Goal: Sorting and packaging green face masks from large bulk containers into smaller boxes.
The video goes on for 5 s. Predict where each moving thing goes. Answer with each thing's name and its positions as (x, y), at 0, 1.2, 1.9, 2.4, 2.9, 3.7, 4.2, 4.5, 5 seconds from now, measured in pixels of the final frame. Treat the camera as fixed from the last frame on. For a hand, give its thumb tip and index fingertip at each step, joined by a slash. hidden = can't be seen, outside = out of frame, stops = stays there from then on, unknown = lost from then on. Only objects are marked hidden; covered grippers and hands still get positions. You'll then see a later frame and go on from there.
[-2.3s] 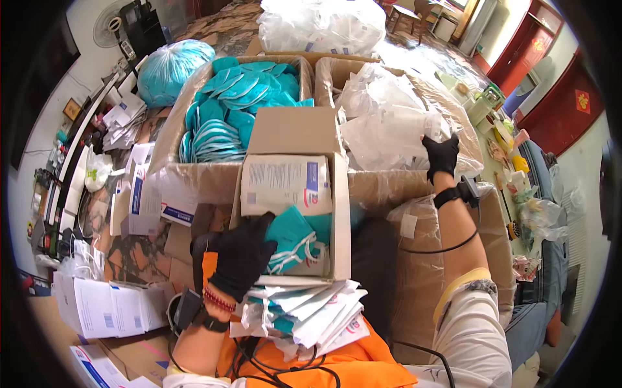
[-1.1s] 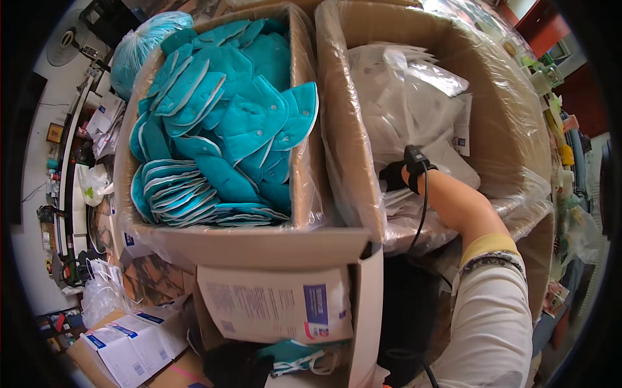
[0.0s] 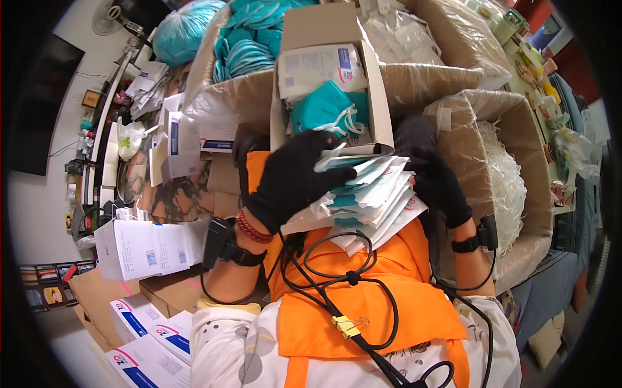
stack of white mask pouches: (362, 189) (356, 195) (333, 96) (334, 91) (333, 86) (353, 105) (344, 105) (357, 82) (368, 89)
left hand: (349, 174)/(332, 141) (327, 183)/(328, 176) (316, 131)/(315, 95) (339, 112)/(301, 54) (334, 117)/(294, 67) (284, 102)/(281, 83) (302, 100)/(303, 95) (319, 102)/(318, 96) (313, 98)/(318, 99)
right hand: (415, 181)/(415, 151) (387, 196)/(388, 158) (345, 93)/(349, 72) (355, 84)/(360, 72) (347, 96)/(351, 77) (392, 93)/(401, 93) (376, 98)/(376, 93) (398, 73)/(401, 73) (415, 81)/(415, 78)

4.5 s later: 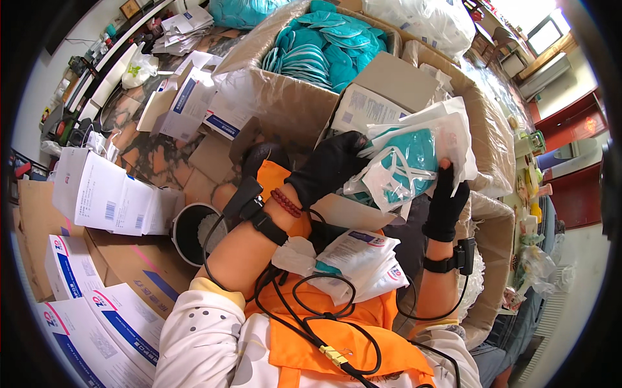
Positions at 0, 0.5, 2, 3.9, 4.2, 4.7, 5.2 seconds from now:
stack of white mask pouches: (413, 157) (418, 168) (435, 174) (465, 184) (480, 213) (451, 218) (408, 206)
left hand: (367, 153)/(368, 146) (365, 147)/(367, 149) (375, 161)/(377, 153) (391, 180)/(389, 169) (354, 162)/(351, 137) (411, 205)/(416, 190) (391, 189)/(380, 173)
right hand: (445, 165)/(443, 163) (453, 178)/(449, 171) (466, 187)/(468, 178) (464, 206)/(471, 192) (451, 206)/(466, 192) (433, 206)/(445, 189) (421, 203)/(432, 186)

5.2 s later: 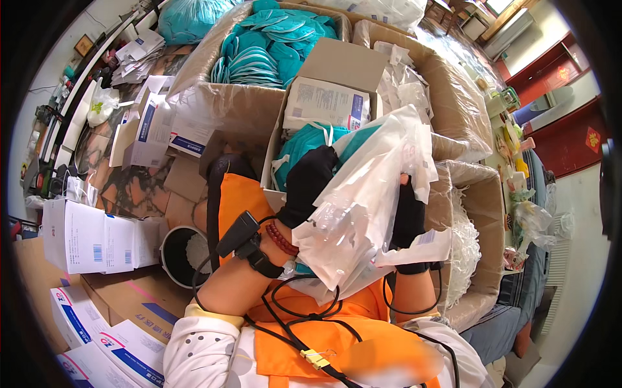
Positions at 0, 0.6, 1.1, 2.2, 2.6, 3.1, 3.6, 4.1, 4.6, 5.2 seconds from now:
stack of white mask pouches: (369, 194) (448, 157) (455, 87) (437, 84) (413, 94) (413, 94) (413, 94) (413, 94) (413, 94) hidden
stack of white mask pouches: (326, 286) (326, 286) (326, 286) (326, 286) (326, 286) (326, 286) (326, 286) (358, 253) (355, 233) (402, 157)
teal folded face mask: hidden hidden (390, 116) (400, 118) (400, 118) (379, 109) (416, 90) (348, 178) stops
left hand: (354, 177)/(339, 163) (294, 148)/(290, 119) (342, 156)/(333, 121) (383, 119)/(379, 121) (380, 126)/(375, 122) (384, 129)/(379, 121) (363, 83)/(370, 74) (363, 289)/(371, 230) (338, 236)/(341, 222) (348, 165)/(344, 139)
right hand: (392, 185)/(402, 165) (453, 174)/(451, 158) (449, 118)/(464, 111) (432, 113)/(438, 108) (400, 108)/(397, 110) (377, 118)/(380, 121) (409, 107)/(411, 89) (394, 216)/(394, 195) (383, 231)/(383, 218) (435, 179)/(410, 141)

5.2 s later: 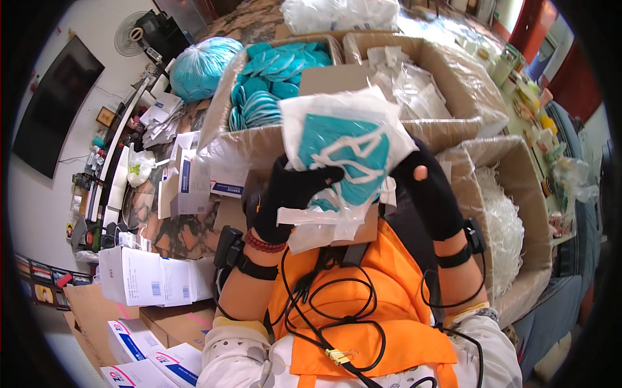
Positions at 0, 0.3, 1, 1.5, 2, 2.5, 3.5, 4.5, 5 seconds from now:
stack of white mask pouches: (342, 157) (338, 124) (358, 153) (370, 143) (375, 141) (389, 138) (406, 148) (420, 140) (410, 142)
left hand: (339, 175)/(332, 154) (332, 165)/(317, 127) (348, 171)/(332, 135) (313, 154)/(298, 125) (349, 179)/(337, 148) (340, 165)/(335, 147) (353, 153)/(349, 137) (370, 164)/(368, 151) (350, 160)/(348, 157)
right hand: (421, 165)/(398, 137) (366, 114)/(372, 101) (367, 157)/(366, 146) (404, 133)/(413, 149) (409, 136)/(413, 153) (429, 146)/(425, 153) (452, 131)/(441, 125) (456, 131)/(441, 126) (452, 136)/(439, 132)

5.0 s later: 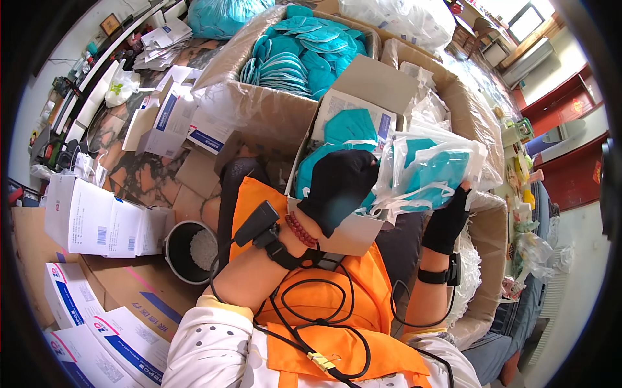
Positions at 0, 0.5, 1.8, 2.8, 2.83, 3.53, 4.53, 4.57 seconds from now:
small open cardboard box: (350, 150) (350, 150) (350, 150) (371, 161) (374, 161) (410, 154) stops
stack of white mask pouches: (430, 173) (454, 170) (506, 146) (445, 127) stops
bunch of teal masks with white straps: hidden (358, 166) (355, 172) (350, 169) (352, 167) (334, 197) (336, 210) (335, 217)
left hand: (376, 168)/(372, 163) (345, 151)/(335, 139) (334, 161)/(327, 160) (309, 161)/(308, 151) (309, 161)/(308, 147) (328, 147)/(327, 129) (339, 146)/(338, 140) (332, 130)/(331, 125)
right hand: (469, 184)/(455, 174) (488, 196)/(476, 186) (500, 182)/(507, 181) (381, 174)/(402, 147) (377, 173)/(399, 145) (362, 224)/(358, 213) (371, 237)/(370, 228) (367, 242)/(367, 232)

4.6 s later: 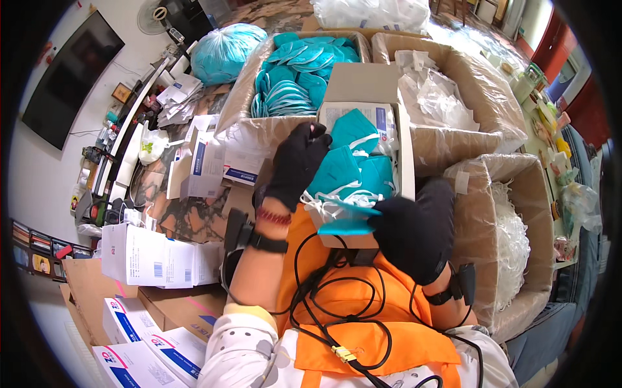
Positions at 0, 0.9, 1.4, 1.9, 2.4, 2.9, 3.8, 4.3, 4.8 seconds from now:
bunch of teal masks with white straps: (348, 213) (384, 193) (400, 224) (394, 241) (403, 230) (484, 176) (459, 202) (476, 195) (467, 192)
left hand: (326, 138)/(326, 135) (387, 176)/(390, 168) (357, 213)/(373, 168) (370, 212)/(370, 194) (352, 204)/(350, 172) (397, 224)/(407, 212) (401, 233)/(395, 224) (415, 265)/(404, 248) (424, 249)/(411, 229)
right hand: (380, 230)/(377, 221) (408, 207)/(406, 202) (437, 219)/(447, 212) (440, 216)/(467, 177) (416, 230)/(410, 188) (513, 202)/(500, 165) (491, 221)/(482, 180) (508, 202)/(492, 176) (501, 199)/(480, 173)

